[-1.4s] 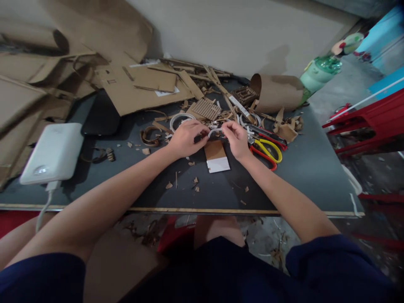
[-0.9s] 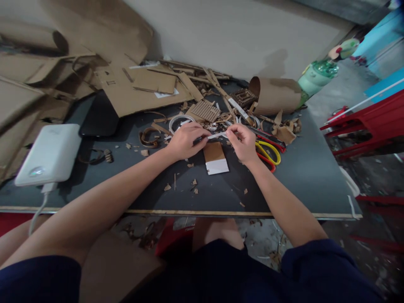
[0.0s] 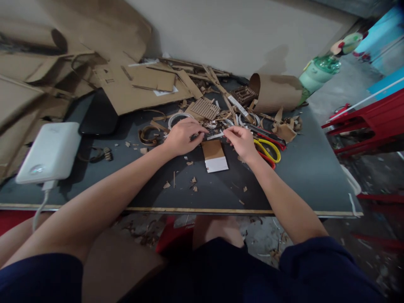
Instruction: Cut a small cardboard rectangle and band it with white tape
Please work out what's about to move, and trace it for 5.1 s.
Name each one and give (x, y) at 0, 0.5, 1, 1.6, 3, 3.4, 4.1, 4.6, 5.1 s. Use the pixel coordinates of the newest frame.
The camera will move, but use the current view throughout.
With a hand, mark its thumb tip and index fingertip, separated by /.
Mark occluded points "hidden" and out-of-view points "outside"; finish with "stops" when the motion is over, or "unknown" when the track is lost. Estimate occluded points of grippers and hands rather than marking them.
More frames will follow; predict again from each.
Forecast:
left hand: (203, 133)/(208, 133) (202, 135)/(208, 133) (205, 134)/(203, 136) (204, 139)/(200, 141) (205, 140)/(198, 142) (205, 140)/(199, 142) (207, 139)/(196, 137) (207, 141)/(207, 141) (194, 131)/(186, 126)
right hand: (222, 131)/(223, 136) (218, 133)/(218, 137) (219, 132)/(218, 135) (217, 136)/(219, 141) (217, 139)/(219, 143) (225, 134)/(228, 135) (209, 144)/(216, 141) (210, 144)/(215, 142) (217, 139)/(218, 139)

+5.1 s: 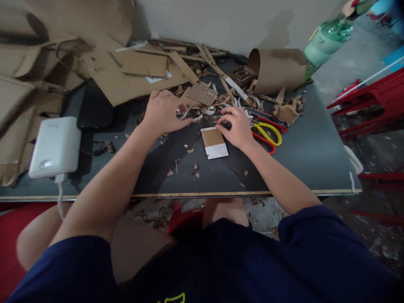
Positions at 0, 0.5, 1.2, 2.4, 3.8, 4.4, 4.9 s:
white tape roll: (176, 109) (187, 105) (214, 109) (189, 102) (193, 104) (184, 101) (177, 99)
left hand: (192, 118)/(184, 114) (189, 114)/(186, 114) (210, 124)/(208, 122) (203, 119)/(196, 120) (209, 129)/(208, 123) (204, 113)/(200, 105) (208, 117)/(204, 121)
right hand: (216, 125)/(217, 126) (218, 119)/(216, 118) (217, 121)/(220, 104) (228, 112)/(241, 91) (209, 120)/(210, 124) (223, 110)/(218, 92) (230, 105)/(222, 105)

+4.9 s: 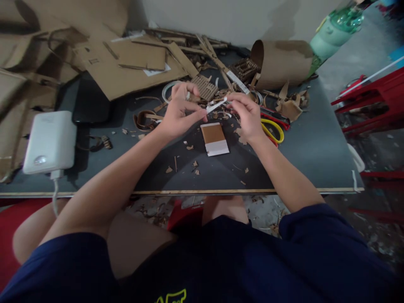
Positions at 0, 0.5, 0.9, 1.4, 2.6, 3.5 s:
white tape strip: (216, 105) (215, 120) (210, 123) (210, 126) (210, 125) (213, 121)
left hand: (208, 112)/(204, 116) (208, 124)/(202, 130) (205, 121)/(197, 127) (203, 126)/(197, 130) (204, 125)/(198, 128) (200, 118)/(195, 122)
right hand: (232, 100)/(223, 100) (225, 104)/(223, 117) (218, 119)/(224, 125) (218, 122)/(223, 128) (219, 122)/(223, 127) (223, 120)/(226, 125)

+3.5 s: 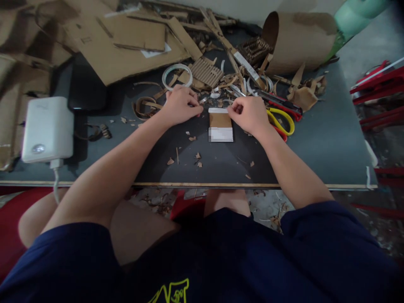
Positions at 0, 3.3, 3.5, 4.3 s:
black smartphone: (88, 84) (113, 77) (113, 77) (121, 71)
left hand: (203, 107)/(198, 112) (119, 84)/(90, 71) (138, 80)/(104, 66) (144, 76)/(98, 68)
right hand: (228, 109)/(231, 115) (224, 108)/(222, 105) stops

